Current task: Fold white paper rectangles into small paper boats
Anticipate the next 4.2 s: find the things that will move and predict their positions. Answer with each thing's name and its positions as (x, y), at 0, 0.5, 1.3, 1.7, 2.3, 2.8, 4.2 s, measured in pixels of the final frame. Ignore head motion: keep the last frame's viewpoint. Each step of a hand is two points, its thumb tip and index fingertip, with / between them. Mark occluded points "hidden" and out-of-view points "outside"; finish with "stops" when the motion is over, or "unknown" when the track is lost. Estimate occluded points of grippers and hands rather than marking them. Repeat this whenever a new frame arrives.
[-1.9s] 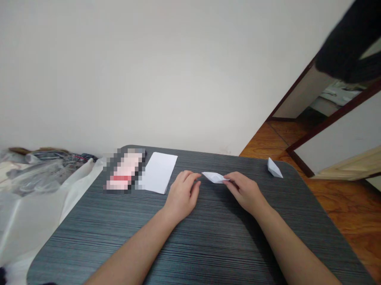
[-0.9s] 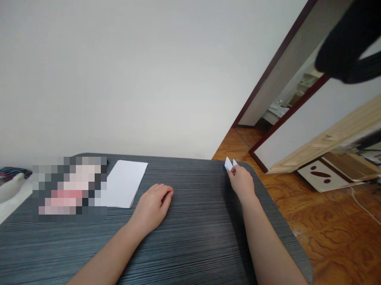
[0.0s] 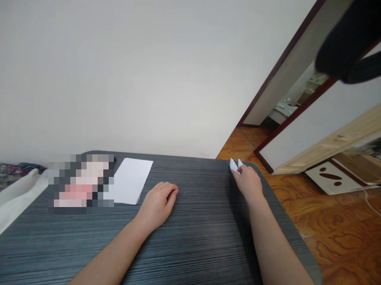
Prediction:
white paper sheet: (130, 180) (130, 180) (130, 180) (126, 177) (127, 176) (131, 172) (139, 173)
left hand: (177, 191)/(179, 193) (177, 191)/(179, 194) (151, 182)/(148, 169) (143, 182)/(139, 174) (138, 179)/(138, 183) (131, 177)/(131, 181) (126, 178)/(128, 180)
right hand: (235, 171)/(238, 173) (236, 170)/(238, 174) (200, 189)/(200, 170) unknown

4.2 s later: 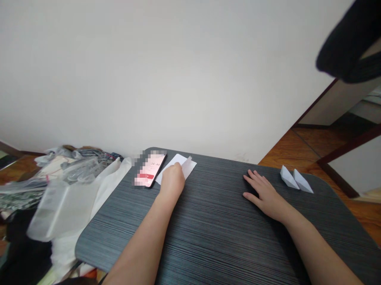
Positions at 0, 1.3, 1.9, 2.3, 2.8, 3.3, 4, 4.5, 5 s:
white paper sheet: (183, 168) (182, 164) (185, 154) (213, 174) (227, 189) (230, 200) (230, 199) (228, 195) (231, 191)
left hand: (179, 170)/(179, 171) (180, 165)/(180, 170) (182, 161)/(182, 161) (203, 169)/(203, 170) (217, 180)/(216, 180) (217, 188)/(226, 187) (221, 186)/(225, 182) (223, 187)/(223, 174) (224, 187)/(224, 192)
right hand: (245, 194)/(244, 177) (245, 194)/(244, 177) (245, 194)/(244, 176) (248, 191)/(243, 176) (241, 192)/(240, 193) (245, 192)/(238, 186) (246, 190)/(238, 190) (240, 194)/(237, 191) (243, 189)/(240, 191)

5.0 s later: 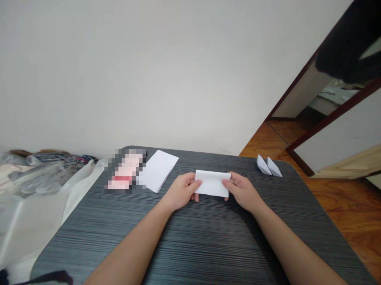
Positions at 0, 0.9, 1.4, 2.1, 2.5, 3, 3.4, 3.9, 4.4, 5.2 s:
white paper sheet: (213, 184) (212, 184) (213, 183) (217, 204) (218, 207) (221, 209) (221, 210) (218, 204) (218, 201) (216, 198)
left hand: (203, 181)/(204, 186) (203, 183)/(205, 185) (203, 182)/(204, 190) (208, 197)/(198, 204) (209, 198)/(201, 205) (210, 200)/(202, 207) (211, 200)/(201, 207) (207, 193)/(202, 201) (206, 191)/(203, 200) (205, 188)/(203, 197)
right hand: (223, 181)/(221, 183) (222, 181)/(222, 184) (223, 181)/(222, 184) (216, 196)/(211, 193) (215, 194)/(213, 197) (214, 191)/(213, 197) (215, 189)/(213, 196) (218, 190)/(219, 197) (220, 190)/(221, 197) (221, 189)/(223, 197)

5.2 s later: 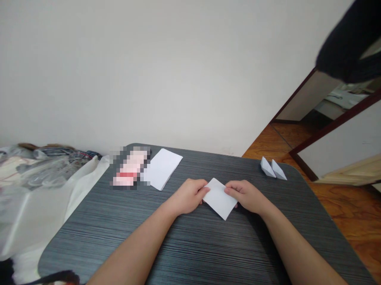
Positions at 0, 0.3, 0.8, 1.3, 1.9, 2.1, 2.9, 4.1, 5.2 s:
white paper sheet: (220, 199) (218, 195) (216, 180) (214, 185) (217, 188) (216, 189) stops
left hand: (209, 188)/(207, 197) (207, 185)/(204, 193) (205, 177)/(206, 172) (210, 182)/(211, 189) (211, 187)/(207, 201) (210, 184)/(207, 196) (209, 183)/(210, 190) (207, 181)/(208, 178) (209, 183)/(208, 189)
right hand: (226, 190)/(227, 198) (226, 188)/(227, 197) (228, 180)/(227, 190) (224, 185)/(223, 197) (226, 184)/(225, 194) (225, 185)/(226, 197) (224, 186)/(221, 192) (227, 183)/(218, 177) (222, 188)/(222, 189)

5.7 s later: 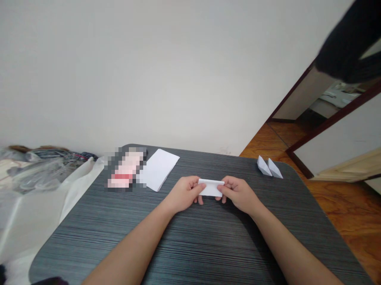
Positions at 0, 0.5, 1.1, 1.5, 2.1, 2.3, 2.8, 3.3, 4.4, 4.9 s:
white paper sheet: (211, 188) (211, 189) (211, 190) (211, 190) (208, 200) (208, 201) (209, 197) (210, 191) (212, 192) (208, 188)
right hand: (219, 187)/(220, 191) (220, 185)/(222, 193) (221, 184)/(221, 193) (221, 184)/(222, 194) (214, 191)/(214, 199) (214, 191)/(215, 200) (218, 188)/(219, 198) (220, 185)/(223, 196) (220, 185)/(221, 194) (220, 184)/(220, 193)

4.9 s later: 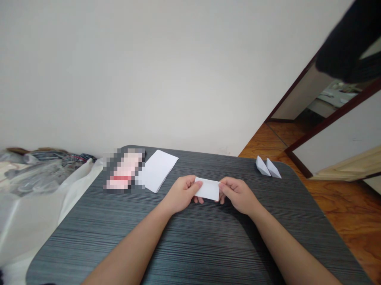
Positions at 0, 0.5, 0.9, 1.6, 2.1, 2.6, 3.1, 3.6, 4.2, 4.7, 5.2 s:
left hand: (203, 182)/(204, 190) (202, 180)/(205, 188) (205, 185)/(207, 195) (209, 195)/(207, 199) (206, 189)/(205, 198) (206, 188)/(205, 198) (206, 189)/(205, 198) (207, 189)/(206, 199) (209, 194)/(208, 197) stops
right hand: (219, 185)/(219, 194) (219, 191)/(214, 180) (216, 191)/(214, 189) (214, 190)/(212, 193) (217, 190)/(215, 193) (216, 190)/(214, 195) (215, 190)/(215, 197) stops

